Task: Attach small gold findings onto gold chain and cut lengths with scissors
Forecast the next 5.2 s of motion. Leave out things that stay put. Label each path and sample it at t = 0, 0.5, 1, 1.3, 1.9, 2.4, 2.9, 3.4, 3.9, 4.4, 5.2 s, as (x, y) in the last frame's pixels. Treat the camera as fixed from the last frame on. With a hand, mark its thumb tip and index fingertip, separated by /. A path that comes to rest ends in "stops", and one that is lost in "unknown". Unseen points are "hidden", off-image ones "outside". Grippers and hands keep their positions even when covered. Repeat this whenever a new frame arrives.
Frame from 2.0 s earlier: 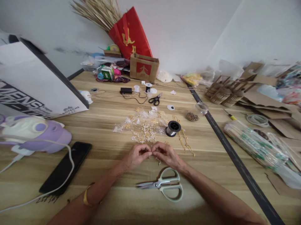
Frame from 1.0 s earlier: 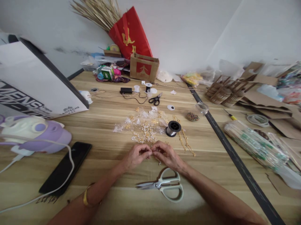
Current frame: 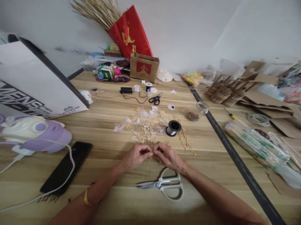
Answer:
left hand: (153, 154)/(152, 157) (152, 158)/(152, 161) (149, 162)/(150, 165) (149, 161)/(149, 164) (149, 159)/(148, 162) (148, 156)/(148, 159) (149, 159)/(150, 161) (155, 162)/(151, 163) (156, 160)/(154, 161) stops
right hand: (155, 151)/(155, 155) (155, 153)/(156, 155) (166, 155)/(167, 158) (164, 157)/(167, 161) (164, 154)/(165, 157) (162, 153)/(162, 155) (160, 150)/(161, 151) (160, 145)/(161, 146) (161, 142)/(162, 145) (165, 143)/(164, 144) (159, 158)/(157, 162)

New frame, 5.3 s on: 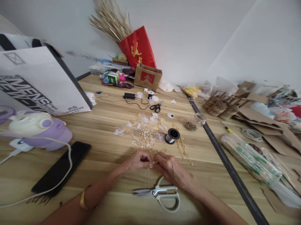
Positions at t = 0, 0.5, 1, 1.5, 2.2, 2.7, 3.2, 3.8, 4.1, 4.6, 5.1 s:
left hand: (155, 166)/(153, 168) (154, 166)/(152, 167) (154, 166)/(151, 167) (154, 165)/(152, 167) (154, 167)/(151, 167) (156, 166)/(152, 166) (157, 164)/(153, 166) (155, 161)/(152, 162) (155, 160)/(152, 162) (157, 161)/(152, 163) (156, 159)/(152, 162)
right hand: (155, 163)/(155, 167) (155, 163)/(155, 167) (157, 163)/(154, 166) (156, 164)/(156, 163) (156, 161)/(155, 161) (157, 159)/(154, 161) (156, 159)/(155, 162) (156, 158)/(155, 161) (157, 158)/(155, 161) (157, 163)/(155, 164) (160, 160)/(159, 161)

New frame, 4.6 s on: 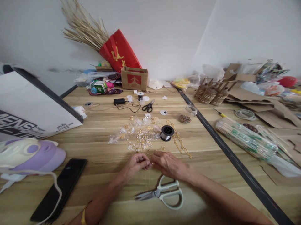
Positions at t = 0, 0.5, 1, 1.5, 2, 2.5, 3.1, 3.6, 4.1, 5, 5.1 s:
right hand: (154, 164)/(153, 165) (156, 160)/(156, 162) (154, 161)/(153, 163) (153, 157)/(150, 153) (152, 161)/(153, 162) (151, 163)/(150, 164) (154, 166)/(153, 168) (153, 167)/(152, 168) (152, 164)/(150, 161) stops

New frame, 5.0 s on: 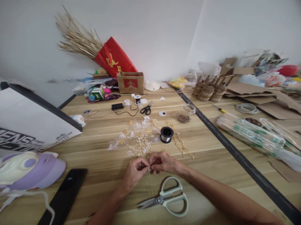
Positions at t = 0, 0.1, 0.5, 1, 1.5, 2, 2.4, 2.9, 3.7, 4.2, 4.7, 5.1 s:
left hand: (150, 167)/(149, 169) (149, 167)/(149, 168) (147, 167)/(149, 169) (148, 166)/(150, 170) (149, 166)/(151, 171) (149, 166)/(151, 171) (149, 167)/(150, 170) (149, 164)/(148, 166) (148, 163)/(147, 163) (149, 163)/(145, 163) (151, 169)/(148, 168) (151, 167)/(148, 168)
right hand: (150, 170)/(151, 166) (149, 170)/(151, 167) (149, 170)/(150, 167) (149, 167)/(149, 168) (149, 169)/(149, 170) (149, 167)/(150, 168) (149, 163)/(151, 166) (149, 161)/(152, 163) (149, 159)/(152, 163) (150, 163)/(150, 165) (149, 168)/(150, 169) (150, 165)/(145, 163)

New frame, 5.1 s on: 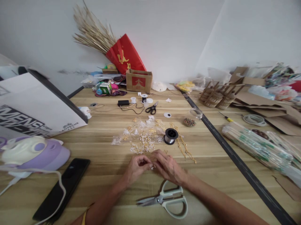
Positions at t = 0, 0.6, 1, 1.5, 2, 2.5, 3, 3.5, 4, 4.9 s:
right hand: (154, 164)/(149, 161) (153, 163)/(152, 165) (152, 164)/(152, 165) (152, 164)/(152, 163) (153, 164)/(152, 164) stops

